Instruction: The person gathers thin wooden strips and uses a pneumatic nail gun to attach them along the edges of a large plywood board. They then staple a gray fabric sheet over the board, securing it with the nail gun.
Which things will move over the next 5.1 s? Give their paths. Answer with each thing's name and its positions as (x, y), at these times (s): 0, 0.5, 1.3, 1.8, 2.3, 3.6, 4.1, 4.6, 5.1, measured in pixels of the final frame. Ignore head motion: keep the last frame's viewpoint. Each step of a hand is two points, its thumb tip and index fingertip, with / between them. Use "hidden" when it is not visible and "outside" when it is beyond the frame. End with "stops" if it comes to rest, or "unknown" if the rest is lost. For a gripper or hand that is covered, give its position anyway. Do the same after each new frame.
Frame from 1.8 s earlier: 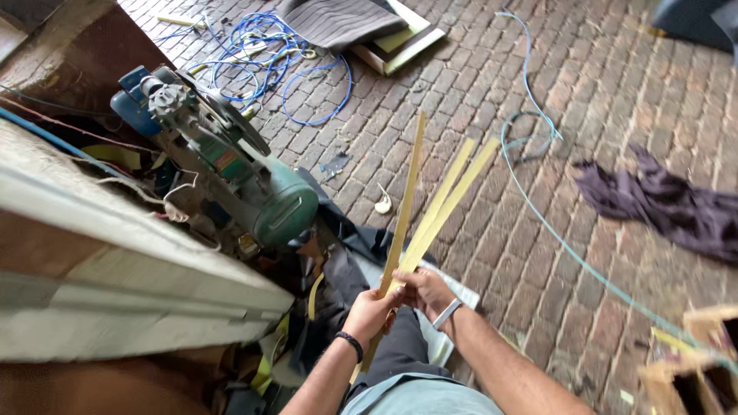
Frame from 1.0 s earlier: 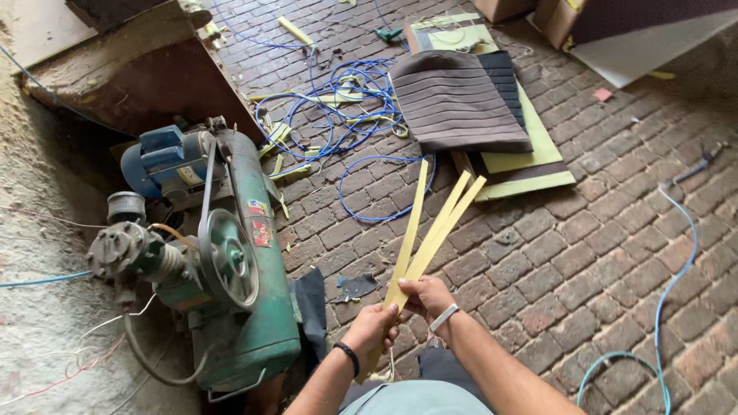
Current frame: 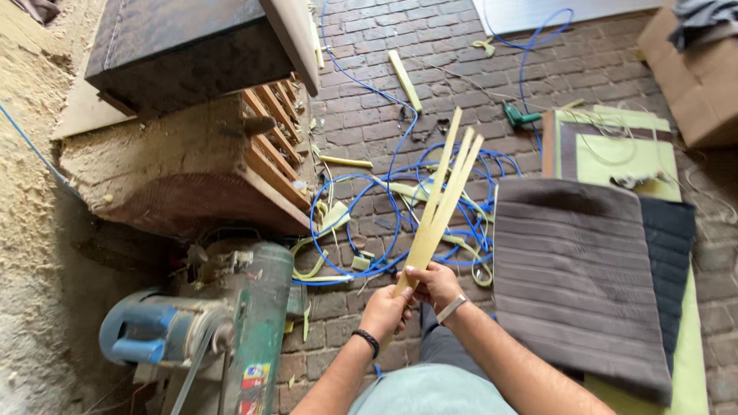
thin yellow wooden strip: (436, 234) (422, 102) outside outside outside outside outside outside outside
thin yellow wooden strip: (430, 229) (417, 76) outside outside outside outside outside outside outside
thin yellow wooden strip: (427, 219) (411, 77) outside outside outside outside outside outside outside
left hand: (408, 288)/(411, 303) (410, 135)/(415, 146) outside outside outside outside outside outside outside
right hand: (409, 268)/(407, 267) (411, 124)/(407, 129) outside outside outside outside outside outside outside

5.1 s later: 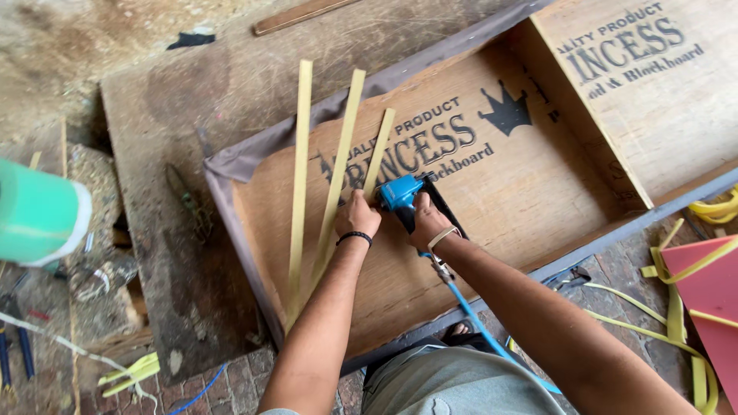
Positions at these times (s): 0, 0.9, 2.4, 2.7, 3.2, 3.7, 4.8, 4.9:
thin yellow wooden strip: (366, 198) (434, 197) outside outside outside (737, 112) outside outside
blue pneumatic nail gun: (412, 205) outside outside outside outside outside outside outside
left hand: (371, 208)/(361, 196) (472, 148)/(472, 136) outside outside outside outside outside outside
right hand: (413, 234)/(424, 201) outside outside outside outside outside outside outside

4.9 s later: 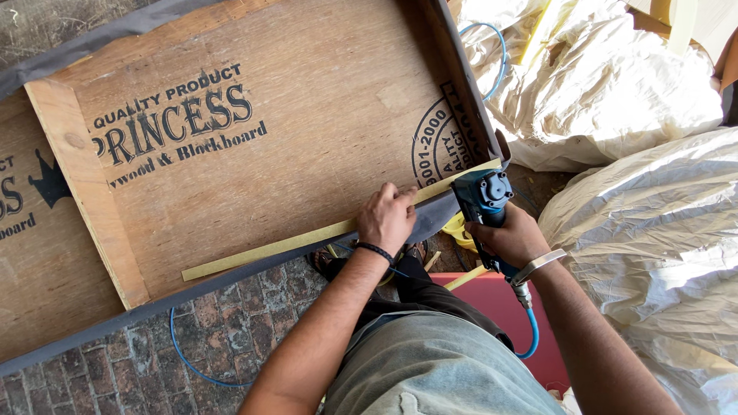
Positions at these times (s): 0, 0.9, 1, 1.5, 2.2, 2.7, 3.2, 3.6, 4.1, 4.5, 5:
thin yellow wooden strip: (345, 226) (347, 221) (346, 221) (352, 216) (355, 210) (347, 214) (348, 211) (350, 212) (349, 210) (348, 209) (343, 212)
blue pneumatic nail gun: (484, 207) (453, 213) (446, 215) (430, 217) (406, 222) (394, 226) (374, 230) (353, 239) (337, 248) (313, 255) (291, 266)
left hand: (414, 211)/(416, 193) (412, 206)/(412, 191) (404, 205)/(406, 191) (376, 214)/(374, 200) (354, 224)/(358, 203) (342, 226)/(342, 211) (330, 224)/(331, 209) (310, 237)/(310, 221) (284, 245)/(286, 230) (273, 252)/(273, 236) (246, 262)/(243, 248)
right hand: (470, 229)/(482, 222) (446, 232)/(456, 242) (441, 233)/(449, 239) (423, 235)/(429, 239) (399, 242)/(405, 247) (389, 246)/(394, 252) (367, 251)/(378, 263) (347, 260)/(356, 269) (326, 269)/(336, 278) (304, 277)/(316, 280) (286, 284)/(298, 288)

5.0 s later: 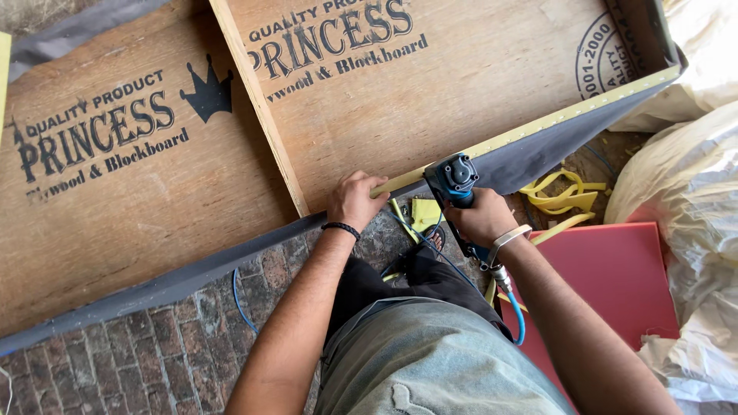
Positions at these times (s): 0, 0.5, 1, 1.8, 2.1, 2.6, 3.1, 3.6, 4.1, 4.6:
thin yellow wooden strip: (517, 134) (522, 136) (522, 137) (541, 126) stops
blue pneumatic nail gun: (454, 193) (439, 204) (419, 215) (394, 220) (373, 202) (339, 228) (262, 282) outside outside outside
left hand: (387, 196)/(384, 182) (364, 208)/(362, 192) (364, 208)/(364, 193) (344, 200)/(348, 190) (330, 209)/(332, 195) (319, 257)/(291, 193) (179, 306)/(187, 299) outside outside outside
right hand: (450, 210)/(459, 215) (426, 222)/(436, 236) (409, 231)/(418, 242) (388, 242)/(398, 251) (356, 222)/(367, 227) (323, 246)/(322, 225) (250, 302)/(246, 253) outside outside outside

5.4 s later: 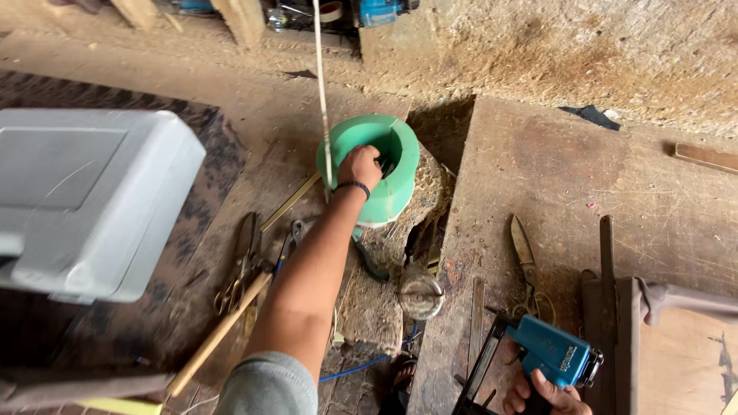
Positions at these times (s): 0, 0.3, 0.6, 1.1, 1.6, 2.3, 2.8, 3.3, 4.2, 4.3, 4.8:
blue pneumatic nail gun: (542, 357) (545, 360) (538, 353) (546, 358) (605, 394) outside outside outside outside outside outside
strip of metal staples: hidden hidden hidden hidden (417, 172) outside hidden hidden hidden hidden hidden
left hand: (374, 159)/(377, 152) (370, 160)/(367, 160) (369, 162)/(365, 163) (371, 168)/(370, 168) (422, 161)/(425, 152) outside outside outside outside outside outside
right hand: (535, 372)/(522, 356) (532, 372)/(512, 348) (534, 358)/(510, 336) (546, 367)/(520, 338) (611, 412)/(581, 366) outside outside outside outside outside outside

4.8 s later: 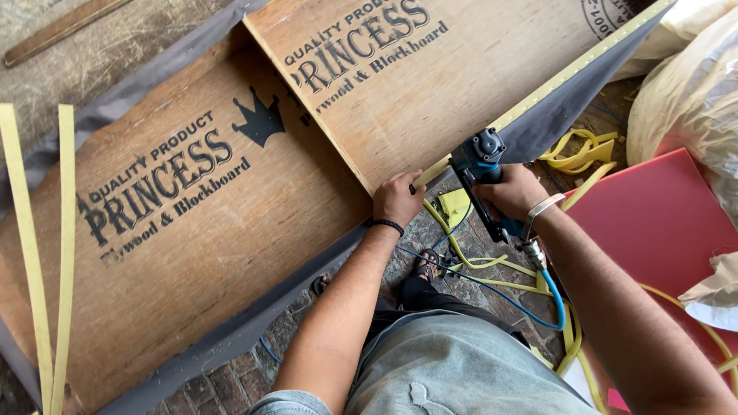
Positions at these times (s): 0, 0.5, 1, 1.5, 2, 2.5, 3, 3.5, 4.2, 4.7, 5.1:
thin yellow wooden strip: (550, 85) (542, 90) (524, 104) stops
thin yellow wooden strip: (66, 265) (66, 265) (66, 265) (66, 265) (66, 265) (81, 268) (138, 223) (234, 259) (235, 294) (254, 289) (259, 284)
blue pneumatic nail gun: (481, 171) (466, 179) (445, 191) (446, 186) (283, 211) (251, 214) (269, 195) (392, 142) (388, 167) (448, 198) (444, 200)
left hand: (422, 186)/(419, 172) (422, 188)/(417, 172) (396, 182)/(395, 154) (343, 187)/(344, 174) (163, 229)/(146, 221) (113, 227)/(86, 213) (186, 208)/(178, 196) (255, 247)/(256, 242) (358, 220)/(351, 210) (393, 202)/(386, 194) (399, 197)/(391, 191)
right hand: (476, 191)/(487, 198) (458, 197)/(470, 206) (440, 210)/(453, 220) (439, 207)/(453, 218) (278, 233)/(292, 227) (253, 234)/(269, 225) (266, 216)/(283, 221) (379, 148)/(382, 154) (377, 193)/(385, 184) (436, 216)/(445, 200) (437, 220)/(444, 218)

